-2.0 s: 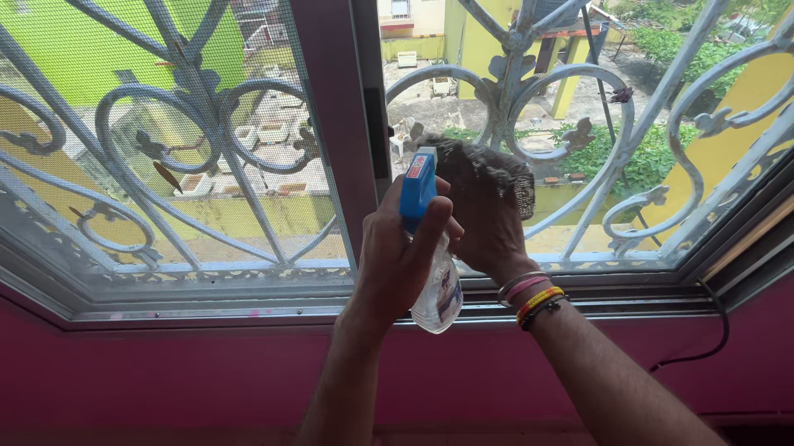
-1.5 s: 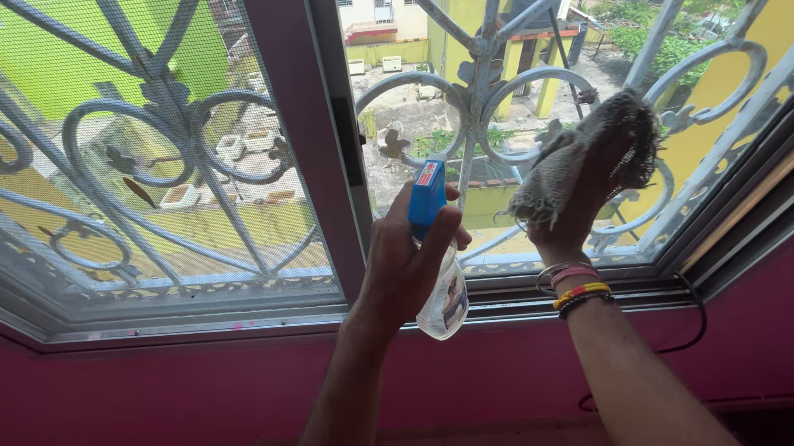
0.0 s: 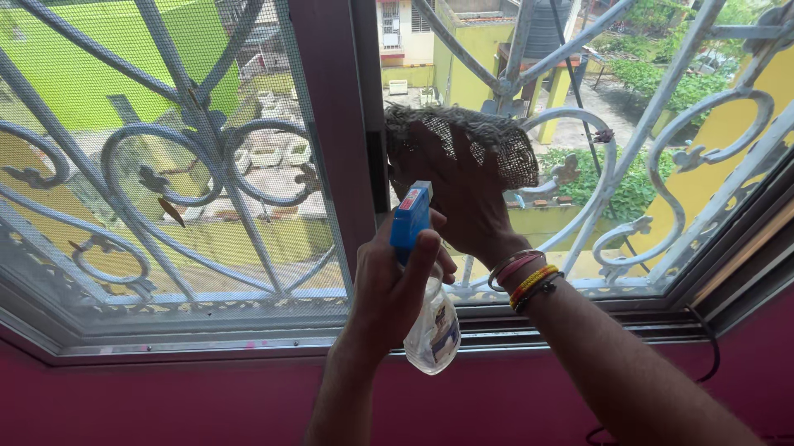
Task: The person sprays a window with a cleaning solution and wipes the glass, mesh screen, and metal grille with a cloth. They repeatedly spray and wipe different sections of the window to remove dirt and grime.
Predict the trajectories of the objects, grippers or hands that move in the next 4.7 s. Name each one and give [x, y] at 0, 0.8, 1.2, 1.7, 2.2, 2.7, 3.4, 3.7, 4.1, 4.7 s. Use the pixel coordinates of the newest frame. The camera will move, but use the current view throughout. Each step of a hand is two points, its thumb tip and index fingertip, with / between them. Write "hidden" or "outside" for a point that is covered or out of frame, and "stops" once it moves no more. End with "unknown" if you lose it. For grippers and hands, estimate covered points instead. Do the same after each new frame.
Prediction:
clear spray bottle with blue nozzle: [426, 280] [412, 274] [406, 260] [462, 241] [521, 215] [517, 202] [481, 196] [491, 191] [505, 192] [501, 177]
gray woven mesh cloth: [462, 146] [539, 122] [594, 118] [639, 112] [602, 88] [531, 78] [635, 48] [699, 54] [720, 62] [604, 1]
left hand: [430, 230]/[442, 224] [425, 222]/[432, 212] [428, 209]/[432, 202] [491, 189]/[489, 188] [555, 160]/[539, 159] [561, 143]/[543, 149] [522, 140]/[507, 155] [536, 136]/[523, 147] [555, 135]/[538, 149] [542, 122]/[524, 130]
right hand: [413, 204]/[407, 158] [490, 132]/[510, 79] [555, 116]/[599, 69] [587, 123]/[638, 68] [525, 125]/[552, 54] [486, 151]/[494, 95] [580, 61]/outside [620, 89]/outside [640, 100]/[750, 4] [530, 39]/outside

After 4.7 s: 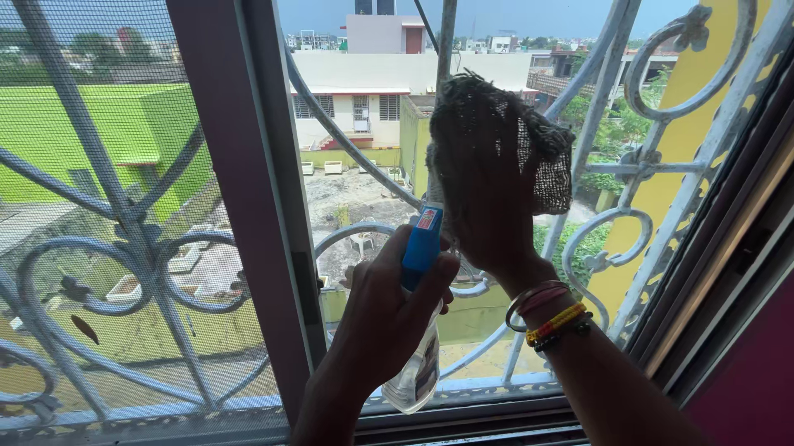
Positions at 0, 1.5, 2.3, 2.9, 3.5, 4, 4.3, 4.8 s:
clear spray bottle with blue nozzle: [417, 312] [431, 264] [489, 259] [502, 273] [508, 298] [492, 326] [483, 350] [463, 350]
gray woven mesh cloth: [499, 146] [565, 67] [594, 58] [624, 81] [632, 158] [593, 228] [564, 255] [536, 223]
left hand: [449, 260]/[439, 260] [466, 202]/[456, 209] [538, 203]/[510, 205] [551, 212]/[522, 226] [557, 240]/[528, 244] [535, 282]/[508, 279] [520, 300]/[504, 303] [500, 299]/[481, 302]
right hand: [441, 173]/[444, 118] [505, 54]/outside [529, 68]/outside [557, 86]/[618, 21] [557, 181]/[651, 106] [525, 237]/[609, 189] [511, 248]/[570, 209] [486, 225]/[509, 181]

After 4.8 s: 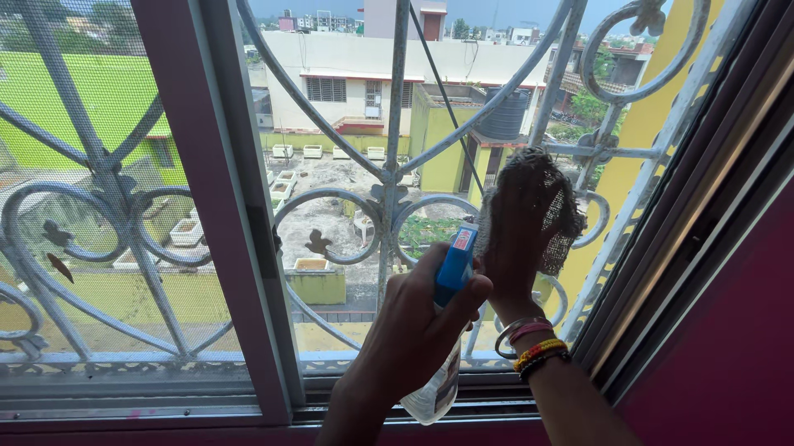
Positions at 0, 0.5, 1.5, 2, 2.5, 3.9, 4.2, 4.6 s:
clear spray bottle with blue nozzle: [443, 327] [409, 329] [445, 349] [463, 383] [441, 392] [558, 415] [574, 402] [582, 382]
gray woven mesh cloth: [531, 213] [458, 217] [537, 267] [574, 333] [517, 366] [602, 380] [609, 369] [635, 330]
left hand: [484, 280]/[466, 283] [447, 278]/[436, 285] [491, 317]/[465, 306] [510, 369]/[493, 339] [478, 381]/[461, 352] [613, 418]/[581, 369] [629, 402]/[594, 360] [634, 370]/[599, 338]
right hand: [481, 212]/[509, 169] [420, 263]/[425, 227] [481, 276]/[521, 233] [531, 319]/[578, 315] [492, 359]/[514, 359] [587, 365]/[558, 356] [567, 348]/[566, 353] [580, 316]/[653, 313]

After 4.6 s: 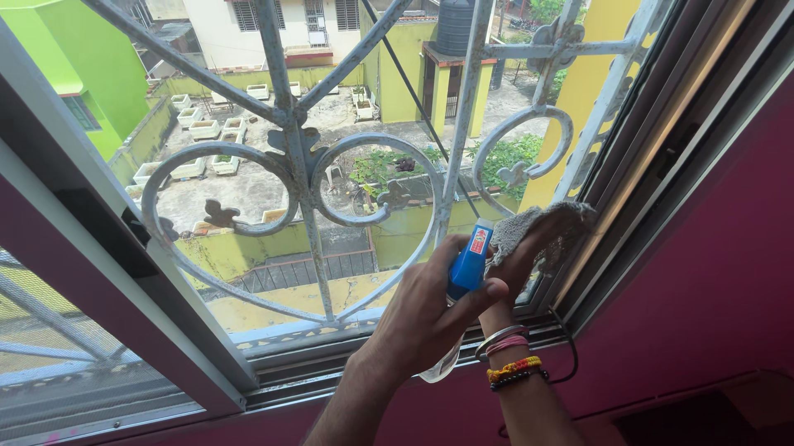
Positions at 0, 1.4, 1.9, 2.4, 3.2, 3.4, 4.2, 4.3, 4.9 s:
clear spray bottle with blue nozzle: [457, 305] [515, 155] [520, 126] [495, 109] [401, 95] [424, 92] [498, 116] [495, 121] [458, 166]
gray woven mesh cloth: [541, 235] outside outside outside outside outside outside outside [589, 0]
left hand: [504, 284]/[479, 254] [588, 86]/[540, 107] [603, 38]/[552, 63] [568, 9]/[523, 39] outside/[422, 25] outside/[451, 20] [579, 34]/[536, 44] [573, 36]/[532, 56] [514, 94]/[487, 114]
right hand: [488, 230]/[559, 215] [539, 36]/outside outside outside outside outside outside outside [474, 54]/outside

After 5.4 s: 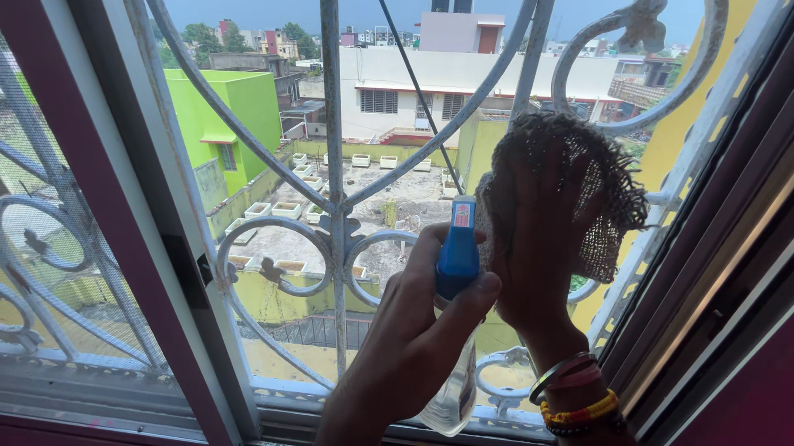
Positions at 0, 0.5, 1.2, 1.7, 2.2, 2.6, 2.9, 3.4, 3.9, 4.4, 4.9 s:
clear spray bottle with blue nozzle: [453, 317] [419, 335] [329, 333] [318, 340] [273, 334] [230, 338] [207, 341] [203, 344] [205, 340] [202, 339] [203, 354]
gray woven mesh cloth: [561, 196] [494, 252] [492, 303] [468, 299] [382, 265] [350, 268] [365, 260] [489, 270] [477, 266] [365, 229] [316, 257]
left hand: [488, 278]/[476, 254] [457, 305]/[443, 271] [360, 318]/[365, 283] [347, 323]/[357, 288] [301, 308]/[315, 274] [260, 315]/[275, 278] [233, 316]/[256, 282] [226, 320]/[255, 287] [228, 317]/[252, 281] [230, 313]/[252, 281] [233, 328]/[247, 293]
right hand: [484, 215]/[513, 152] [429, 289]/[450, 227] [440, 294]/[516, 276] [405, 311]/[467, 272] [312, 304]/[350, 247] [294, 316]/[303, 286] [317, 273]/[340, 225] [528, 265]/[500, 222] [413, 272]/[475, 236] [326, 239]/[343, 188] [268, 312]/[274, 276]

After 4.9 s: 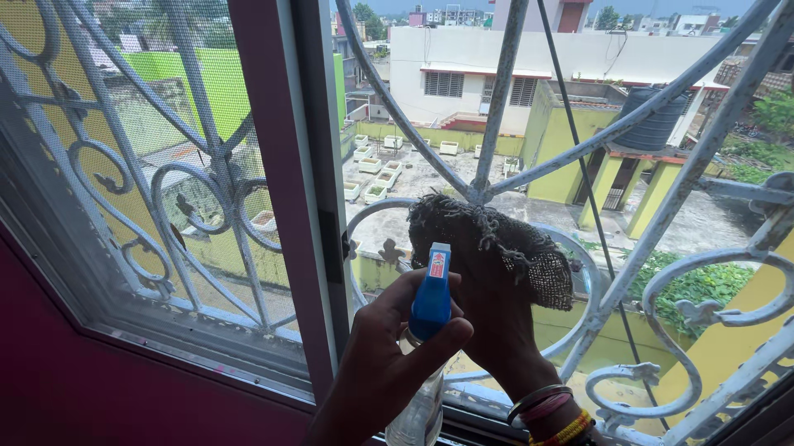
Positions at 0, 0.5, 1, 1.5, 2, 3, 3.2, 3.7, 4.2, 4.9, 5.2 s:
clear spray bottle with blue nozzle: [424, 347] [425, 347] [443, 343] [455, 345] [439, 342] [421, 350] [419, 353] [421, 349] [428, 347] [372, 334] [346, 332]
gray woven mesh cloth: [491, 251] [557, 233] [685, 225] [720, 258] [621, 211] [539, 191] [598, 163] [700, 147] [715, 129] [517, 79] [412, 166]
left hand: [467, 325]/[458, 285] [467, 326]/[460, 297] [479, 329]/[474, 309] [490, 335]/[484, 313] [478, 333]/[468, 300] [461, 337]/[450, 307] [456, 340]/[448, 309] [458, 333]/[450, 317] [465, 329]/[462, 297] [402, 305]/[406, 274] [371, 298]/[379, 292]
right hand: [436, 303]/[443, 266] [493, 258]/[508, 197] [638, 216]/[690, 165] [665, 246]/[737, 204] [559, 206]/[595, 151] [474, 227]/[462, 164] [519, 192]/[517, 120] [649, 144]/[703, 63] [638, 121]/[705, 39] [445, 120]/[427, 33] [378, 201]/[336, 159]

